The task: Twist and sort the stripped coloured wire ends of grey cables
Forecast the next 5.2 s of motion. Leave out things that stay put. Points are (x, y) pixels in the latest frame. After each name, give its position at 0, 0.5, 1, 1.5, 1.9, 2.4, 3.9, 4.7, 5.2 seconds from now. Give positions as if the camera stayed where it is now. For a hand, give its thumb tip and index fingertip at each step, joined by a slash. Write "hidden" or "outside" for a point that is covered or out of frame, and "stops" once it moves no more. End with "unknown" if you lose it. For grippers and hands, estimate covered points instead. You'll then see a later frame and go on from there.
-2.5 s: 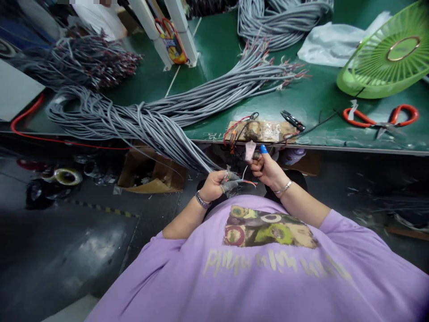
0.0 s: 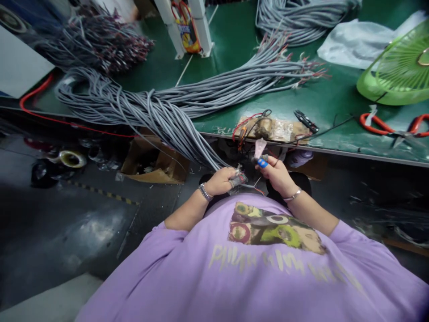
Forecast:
small bunch of grey cables: (237, 181) (240, 180) (229, 172) (238, 185) (240, 190) (244, 187) (248, 165) (243, 169) (249, 165)
left hand: (246, 182)/(240, 185) (240, 186)/(243, 185) (226, 175)/(233, 181) (238, 189)/(238, 189) (244, 196)/(245, 194) (247, 192)/(244, 191) (257, 168)/(254, 167) (250, 171)/(247, 170) (255, 168)/(253, 167)
right hand: (257, 161)/(257, 165) (250, 182)/(240, 179) (264, 172)/(260, 169) (246, 185)/(246, 188) (265, 159)/(269, 172) (248, 172)/(262, 179) (269, 132)/(258, 151) (261, 139)/(261, 154) (263, 133)/(256, 150)

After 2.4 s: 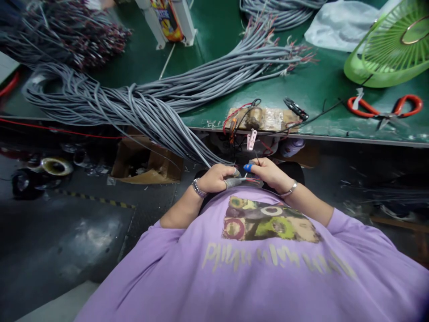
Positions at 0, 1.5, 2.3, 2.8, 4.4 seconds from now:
small bunch of grey cables: (239, 180) (241, 156) (235, 161) (242, 156) (209, 120)
left hand: (242, 184)/(239, 184) (249, 159)/(247, 159) (243, 163)/(240, 163) (248, 159)/(247, 159) (218, 122)/(220, 115)
right hand: (241, 165)/(256, 170) (260, 122)/(250, 142) (252, 129)/(253, 145) (253, 123)/(248, 141) (311, 101)/(301, 119)

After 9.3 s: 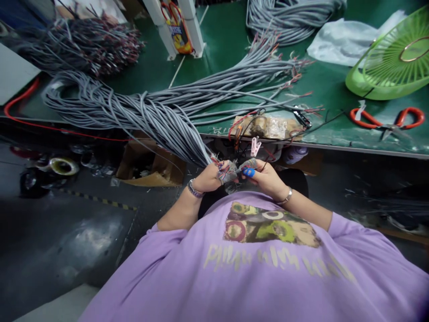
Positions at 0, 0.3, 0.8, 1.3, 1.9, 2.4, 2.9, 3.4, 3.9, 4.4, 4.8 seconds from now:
small bunch of grey cables: (227, 173) (229, 177) (227, 176) (228, 179) (234, 170) (236, 168) (236, 169) (226, 179) (229, 178) (241, 175) (241, 176)
left hand: (237, 178)/(236, 181) (239, 185)/(234, 183) (235, 182)/(230, 180) (232, 185)/(230, 185) (239, 166)/(237, 169) (243, 167)/(240, 163) (244, 170)/(239, 168) (233, 176)/(231, 175) (236, 174)/(234, 172) (244, 170)/(242, 165) (243, 171)/(242, 169)
right hand: (243, 170)/(244, 171) (242, 176)/(247, 177) (266, 175)/(259, 171) (250, 177)/(253, 182) (260, 144)/(255, 157) (263, 131)/(252, 150) (264, 132)/(252, 148) (264, 137)/(255, 153) (264, 138)/(254, 155) (263, 130)/(251, 146) (263, 128)/(254, 146)

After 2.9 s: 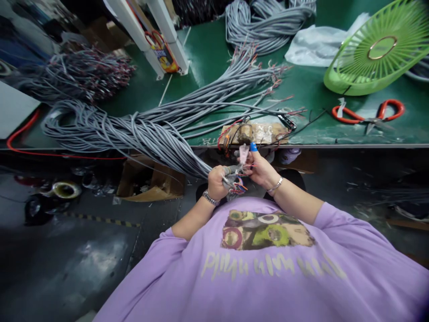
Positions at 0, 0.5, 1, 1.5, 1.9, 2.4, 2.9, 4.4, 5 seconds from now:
small bunch of grey cables: (230, 176) (221, 188) (223, 187) (234, 182) (234, 183) (227, 191) (219, 179) (221, 193) (217, 186)
left hand: (236, 178)/(232, 176) (225, 186)/(224, 184) (228, 183)/(227, 181) (236, 178)/(233, 173) (235, 179)/(234, 176) (232, 189)/(231, 183) (232, 185)/(228, 175) (228, 199)/(232, 192) (225, 189)/(227, 184)
right hand: (250, 139)/(242, 155) (251, 144)/(245, 160) (251, 145)/(245, 162) (249, 138)/(240, 154) (249, 135)/(243, 153) (253, 145)/(250, 161) (236, 186)/(236, 176) (240, 193)/(245, 200) (244, 189)/(238, 184)

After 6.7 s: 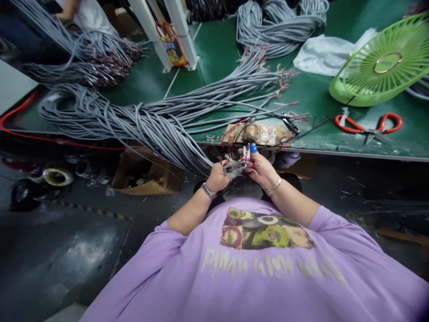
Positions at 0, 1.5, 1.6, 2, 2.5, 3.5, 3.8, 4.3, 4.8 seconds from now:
small bunch of grey cables: (233, 169) (234, 182) (234, 182) (222, 180) (220, 190) (229, 167) (231, 168) stops
left hand: (246, 173)/(243, 169) (237, 183)/(237, 178) (238, 185)/(236, 180) (227, 183)/(227, 183) (224, 193)/(226, 192) (235, 167)/(240, 162) (239, 170)/(243, 167) (243, 171)/(246, 170) (242, 174)/(245, 173)
right hand: (251, 138)/(246, 155) (242, 177)/(247, 174) (242, 176)/(247, 176) (251, 181)/(252, 174) (240, 187)/(239, 189) (254, 138)/(250, 157) (251, 137)/(251, 156) (253, 136)/(248, 154) (254, 138)/(247, 155)

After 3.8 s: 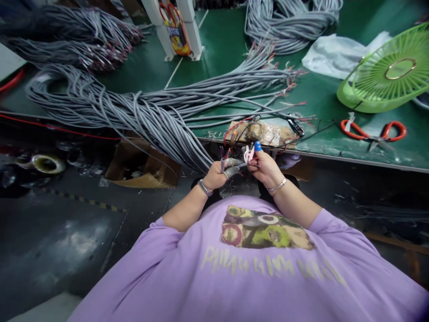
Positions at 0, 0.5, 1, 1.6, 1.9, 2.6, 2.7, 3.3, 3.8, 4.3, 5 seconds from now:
small bunch of grey cables: (232, 167) (235, 167) (233, 170) (229, 181) (225, 178) (224, 176) (225, 177) (232, 185) (224, 173) (232, 178) (229, 184)
left hand: (240, 169)/(244, 166) (244, 171)/(247, 169) (243, 174)/(245, 173) (235, 187)/(238, 185) (232, 182)/(237, 179) (235, 184)/(240, 182) (234, 187)/(239, 186) (240, 190)/(240, 190) (228, 173)/(233, 180) (236, 182)/(236, 187) (227, 187)/(229, 191)
right hand: (255, 136)/(253, 155) (257, 136)/(250, 153) (257, 137)/(249, 155) (259, 144)/(251, 160) (260, 144)/(252, 161) (250, 171)/(250, 170) (239, 182)/(236, 165) (239, 182)/(247, 185) (257, 176)/(261, 181) (244, 175)/(243, 176) (239, 183)/(238, 183)

